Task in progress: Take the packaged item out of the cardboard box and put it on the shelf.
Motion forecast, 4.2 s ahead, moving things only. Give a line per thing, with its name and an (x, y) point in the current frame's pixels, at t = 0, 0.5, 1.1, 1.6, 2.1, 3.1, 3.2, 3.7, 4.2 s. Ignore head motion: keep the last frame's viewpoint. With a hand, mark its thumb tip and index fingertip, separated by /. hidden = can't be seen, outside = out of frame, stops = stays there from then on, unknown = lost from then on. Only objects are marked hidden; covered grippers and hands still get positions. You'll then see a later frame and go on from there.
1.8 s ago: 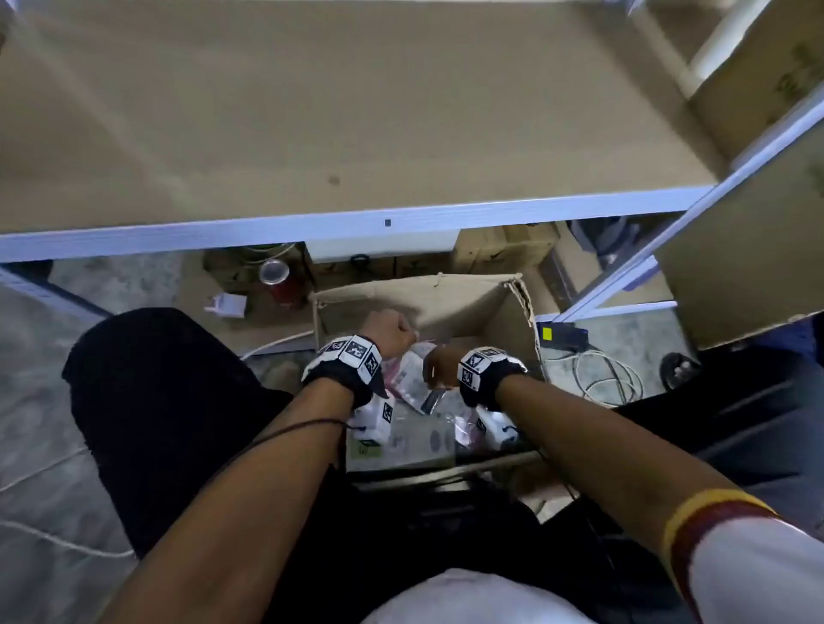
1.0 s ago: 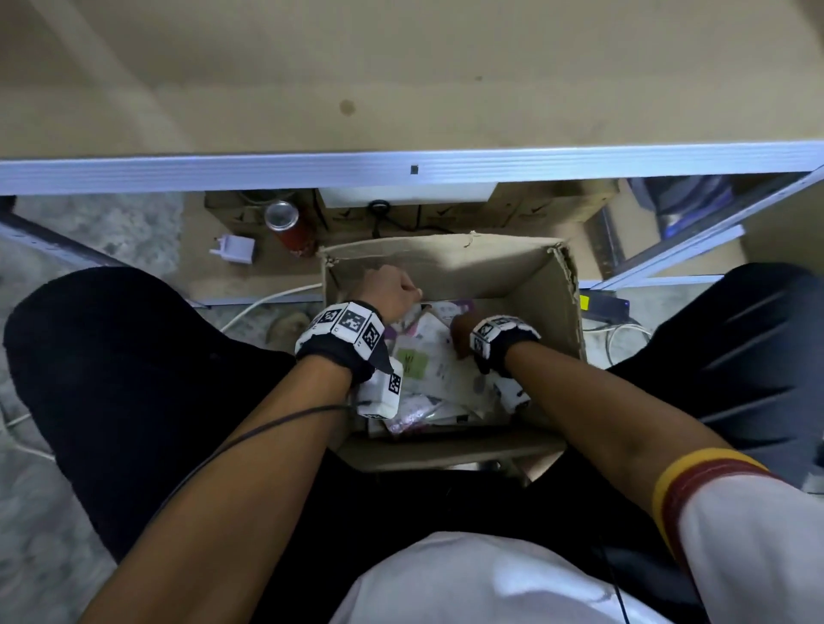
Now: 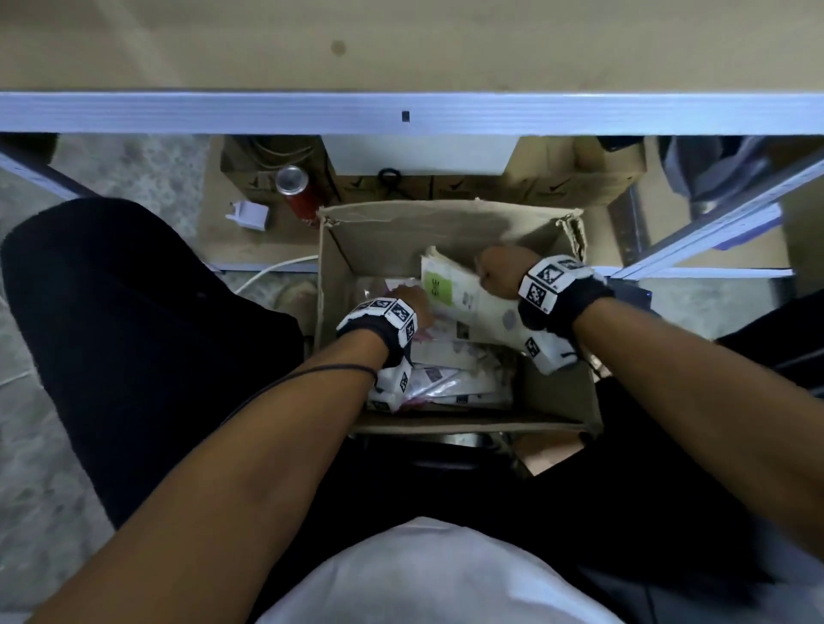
cream packets with green label: (474, 301) (488, 285) (475, 269) (468, 280) (473, 287) (497, 274) (506, 260) (661, 42) outside
pink and white packets: hidden hidden (463, 342) (439, 350) (434, 354) (445, 331) (449, 314) (379, 66) outside
left hand: (428, 319)/(416, 314) (442, 315)/(440, 284) (425, 351)/(434, 295) (402, 324)/(409, 320) (397, 334)/(403, 319) (422, 297)/(434, 297) (429, 283)/(434, 275) outside outside
right hand: (484, 278)/(486, 277) (505, 266)/(509, 267) (496, 258)/(498, 259) (492, 262)/(492, 266) (496, 271)/(496, 274) (499, 234)/(495, 228) (522, 211)/(517, 206) outside outside

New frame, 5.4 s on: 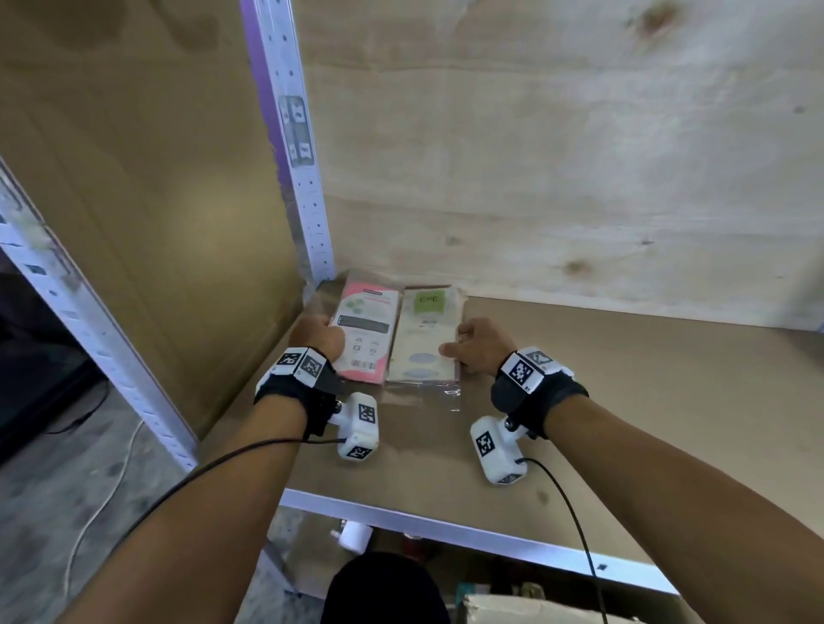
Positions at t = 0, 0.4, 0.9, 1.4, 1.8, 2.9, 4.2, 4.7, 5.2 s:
cream packets with green label: (426, 335) (437, 366) stops
pink and white packets: (363, 331) (370, 358) stops
left hand: (335, 334)/(339, 335) (379, 341)/(368, 334) (617, 567)/(622, 566) outside outside outside outside outside outside
right hand: (442, 348)/(457, 348) (495, 378)/(493, 375) outside outside outside outside outside outside outside

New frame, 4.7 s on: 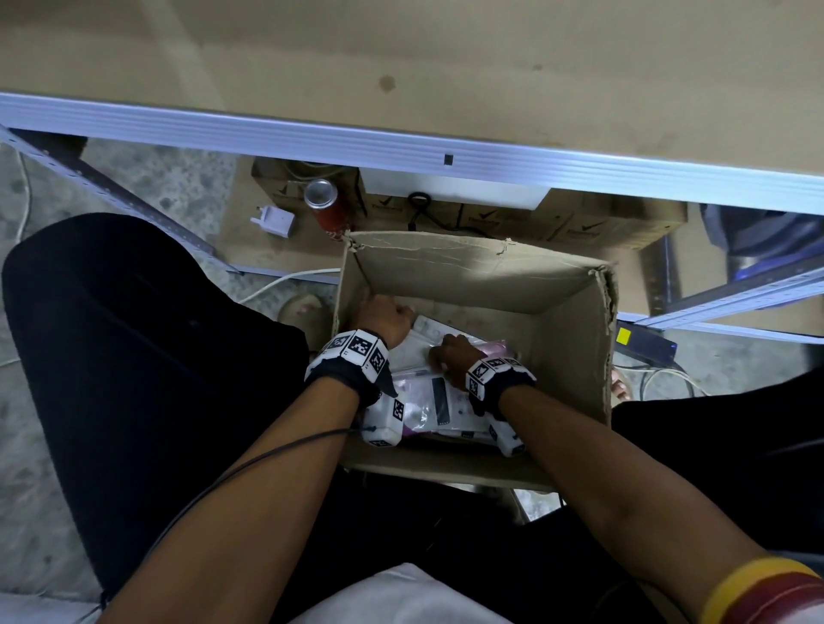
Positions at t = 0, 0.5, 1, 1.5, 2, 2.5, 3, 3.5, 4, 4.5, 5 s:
purple and white packets: (438, 345) (439, 351) (483, 352) (477, 339) (480, 336) (467, 328) (485, 304) (640, 159) outside outside outside
pink and white packets: hidden hidden (446, 398) (456, 396) (445, 415) (448, 411) (449, 383) (482, 291) outside outside outside
left hand: (407, 305)/(397, 317) (418, 314)/(409, 319) (413, 353)/(406, 348) (420, 382)/(422, 365) (423, 387)/(426, 378) (427, 385)/(433, 374) (442, 339)/(449, 348) (485, 211)/(478, 195) outside outside outside
right hand: (453, 365)/(440, 363) (461, 393)/(452, 381) (510, 347)/(510, 332) (518, 339)/(514, 327) (524, 331)/(518, 323) (514, 324)/(503, 308) (547, 292)/(518, 273) (823, 170)/(768, 141) (787, 19)/(799, 22) outside outside

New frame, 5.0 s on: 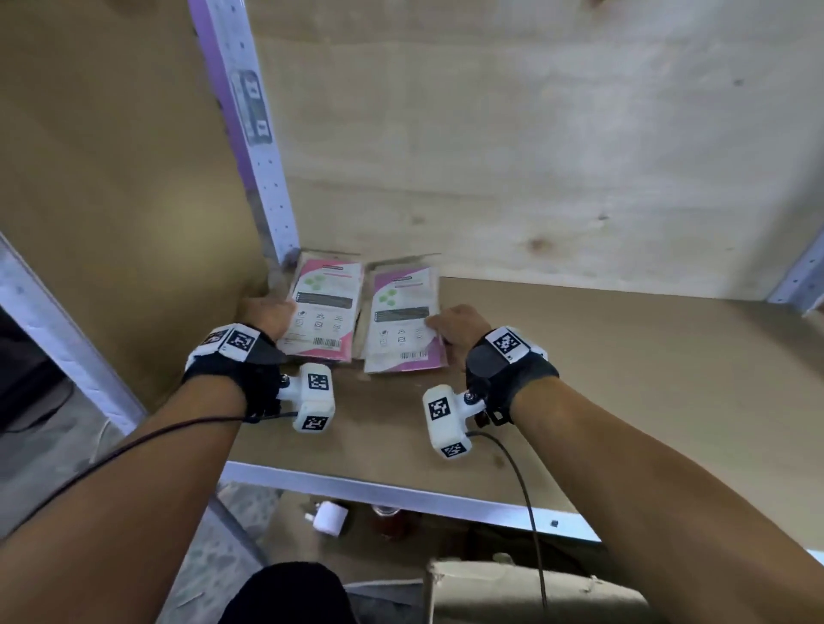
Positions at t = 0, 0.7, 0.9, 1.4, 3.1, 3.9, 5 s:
purple and white packets: (402, 318) (408, 352) stops
pink and white packets: (322, 306) (330, 340) stops
left hand: (294, 304)/(286, 311) (347, 316)/(345, 315) (419, 374)/(417, 366) outside outside outside outside
right hand: (427, 324)/(427, 328) (459, 366)/(452, 365) (530, 454)/(524, 462) outside outside outside outside

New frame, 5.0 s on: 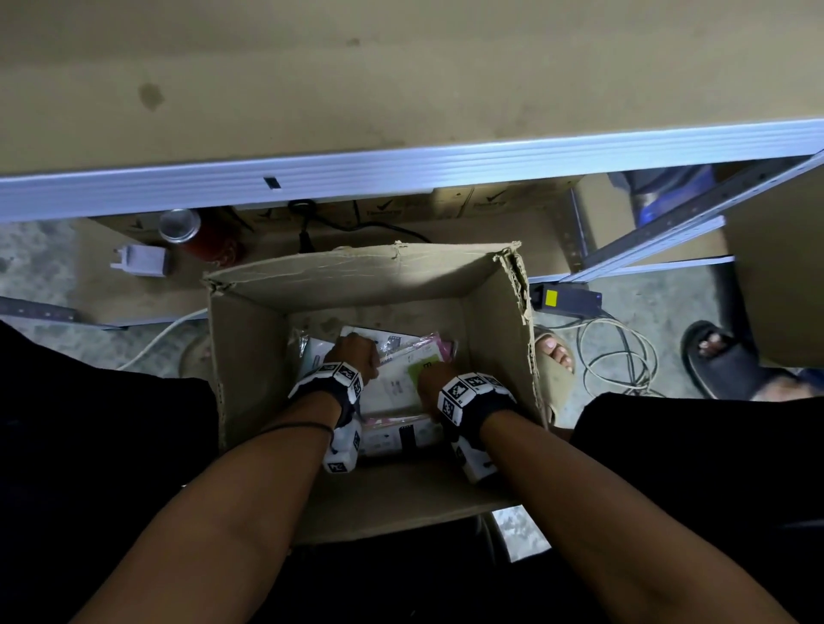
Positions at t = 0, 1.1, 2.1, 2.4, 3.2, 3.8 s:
green-labelled cream and pink packet bunch: (399, 380) (366, 352) outside outside outside outside
pink and white packets: (402, 436) (386, 398) (416, 178) outside outside outside
left hand: (374, 369)/(373, 366) (352, 348)/(360, 338) unknown
right hand: (431, 418)/(428, 383) (423, 356)/(418, 335) (668, 4)/outside outside outside outside

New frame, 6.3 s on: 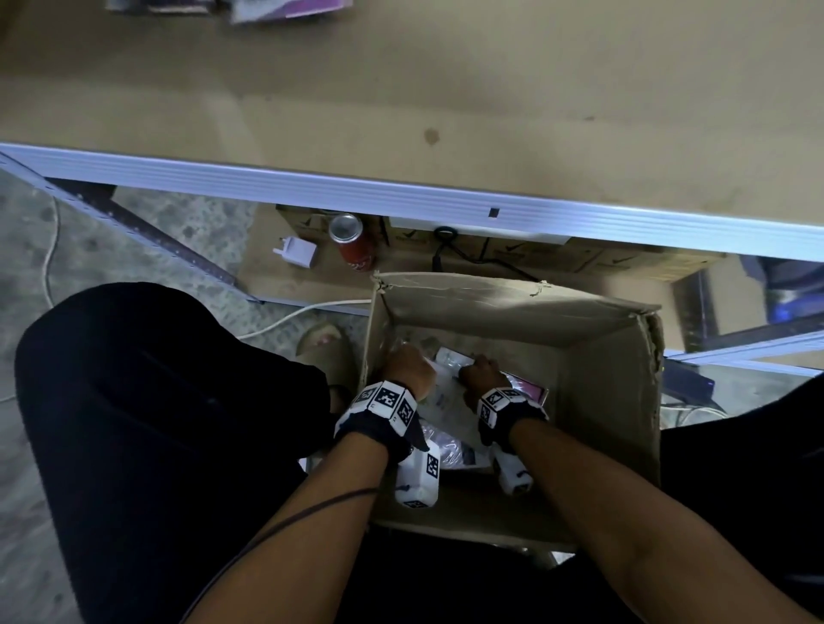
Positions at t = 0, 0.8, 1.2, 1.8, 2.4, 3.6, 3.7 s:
white packet with green label: (448, 392) (468, 381) (498, 358) (506, 347) (501, 360) (499, 372) (498, 374)
pink and white packets: (448, 448) (448, 448) (448, 448) (448, 448) (484, 438) (467, 458) (465, 464)
left hand: (423, 364)/(418, 368) (442, 377)/(432, 377) (468, 383)/(459, 380) (465, 364)/(469, 345) (461, 400)/(459, 397) (451, 408)/(450, 409) (446, 408)/(446, 402)
right hand: (474, 395)/(463, 376) (499, 381)/(494, 377) (542, 358)/(534, 349) (539, 372)/(540, 350) (538, 375)/(537, 357) (548, 369)/(542, 348) (555, 369)/(544, 350)

